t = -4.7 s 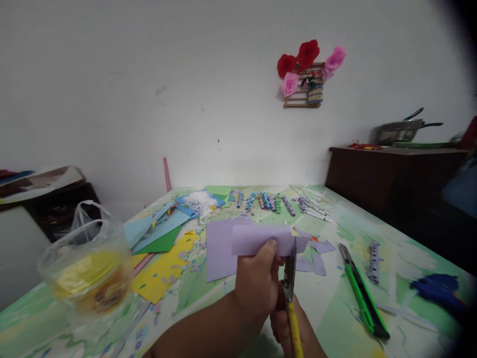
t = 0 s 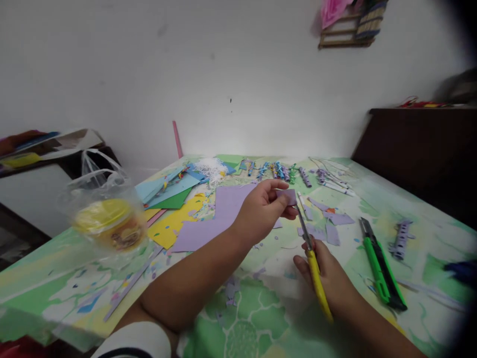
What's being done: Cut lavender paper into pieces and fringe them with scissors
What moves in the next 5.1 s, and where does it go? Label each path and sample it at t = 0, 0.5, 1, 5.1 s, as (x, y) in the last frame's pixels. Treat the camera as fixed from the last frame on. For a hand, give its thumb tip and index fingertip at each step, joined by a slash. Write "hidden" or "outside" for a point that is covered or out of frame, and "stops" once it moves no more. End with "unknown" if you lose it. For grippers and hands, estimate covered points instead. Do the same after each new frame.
yellow and red handled scissors: (312, 253) (324, 248) (324, 257) (317, 257)
small lavender paper piece: (288, 197) (308, 200) (307, 210) (307, 208)
left hand: (292, 196)/(288, 189) (318, 204)/(313, 202) (315, 218)/(313, 213) (318, 210)/(310, 218)

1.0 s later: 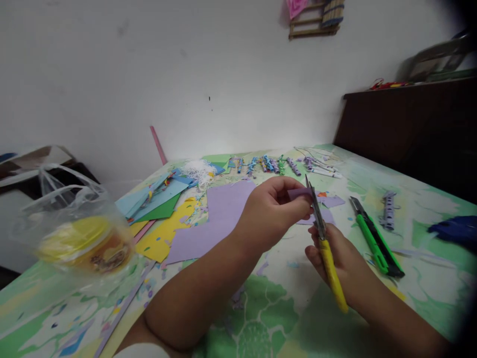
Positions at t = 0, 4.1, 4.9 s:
small lavender paper piece: (300, 195) (300, 193) (291, 184)
left hand: (310, 202)/(307, 196) (312, 194)/(305, 204) (302, 185)/(300, 194)
right hand: (304, 244)/(307, 235) (301, 246)/(300, 238) (297, 246)/(297, 239)

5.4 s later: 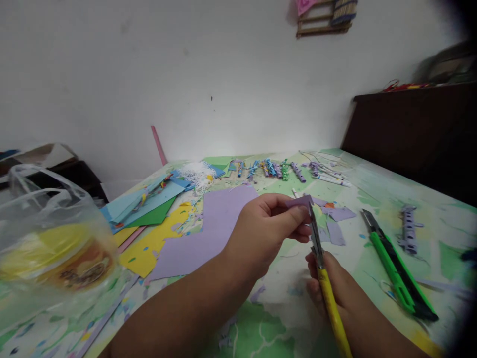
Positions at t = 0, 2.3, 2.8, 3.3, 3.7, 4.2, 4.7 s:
small lavender paper piece: (300, 204) (305, 208) (310, 207) (314, 212) (316, 213) (317, 215) (313, 209)
left hand: (312, 207)/(307, 212) (312, 214)/(308, 233) (311, 216)/(310, 226) (317, 219)/(314, 234) (320, 224)/(314, 238) (318, 223)/(316, 241) (307, 217)/(305, 236)

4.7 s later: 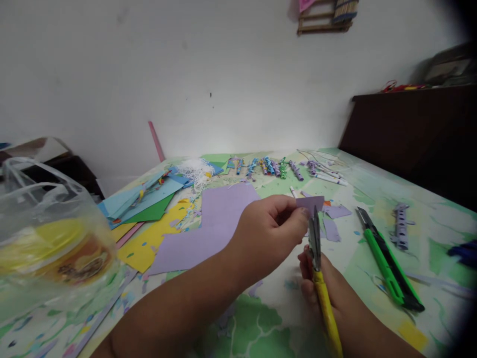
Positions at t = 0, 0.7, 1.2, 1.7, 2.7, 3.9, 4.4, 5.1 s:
yellow and red handled scissors: (317, 272) (317, 271) (318, 268) (318, 268) (320, 269) (320, 265) (320, 262) (319, 257)

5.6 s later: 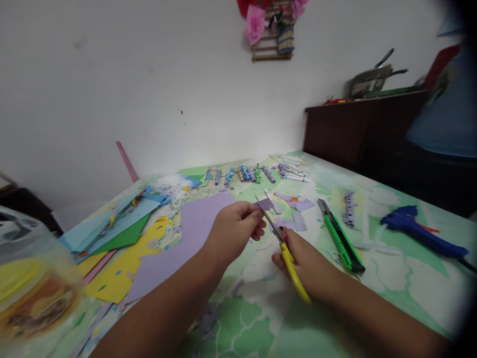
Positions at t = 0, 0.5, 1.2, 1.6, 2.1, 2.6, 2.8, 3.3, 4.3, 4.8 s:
left hand: (263, 212)/(263, 221) (257, 211)/(265, 216) (265, 213)/(263, 216) (262, 207)/(260, 212) (257, 207)/(255, 213) (261, 217)/(261, 222) (261, 220)/(262, 227) (263, 216)/(262, 227) (255, 206)/(250, 218) (256, 207)/(250, 219)
right hand: (274, 255)/(274, 243) (275, 252)/(275, 244) (274, 251)/(274, 241) (275, 253)/(277, 246) (275, 253)/(276, 245) (276, 259)/(270, 240) (276, 262)/(267, 241) (275, 263)/(268, 248) (271, 264)/(263, 243) unknown

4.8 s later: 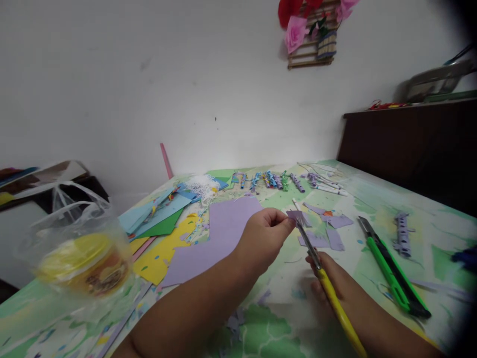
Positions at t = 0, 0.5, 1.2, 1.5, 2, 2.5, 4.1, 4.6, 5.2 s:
yellow and red handled scissors: (321, 272) (321, 270) (323, 271) (323, 270) (323, 272) (325, 271) hidden hidden (340, 244)
small lavender paper piece: (299, 219) (301, 218) (305, 221) (307, 221) (307, 221) (306, 219) hidden (316, 247) (299, 238)
left hand: (295, 218)/(287, 229) (296, 219)/(289, 232) (300, 225)/(296, 236) (300, 225)/(297, 236) (301, 224)/(295, 237) (303, 225)/(296, 237) (304, 253)/(313, 242) (314, 251)/(313, 253) (305, 237)/(301, 245)

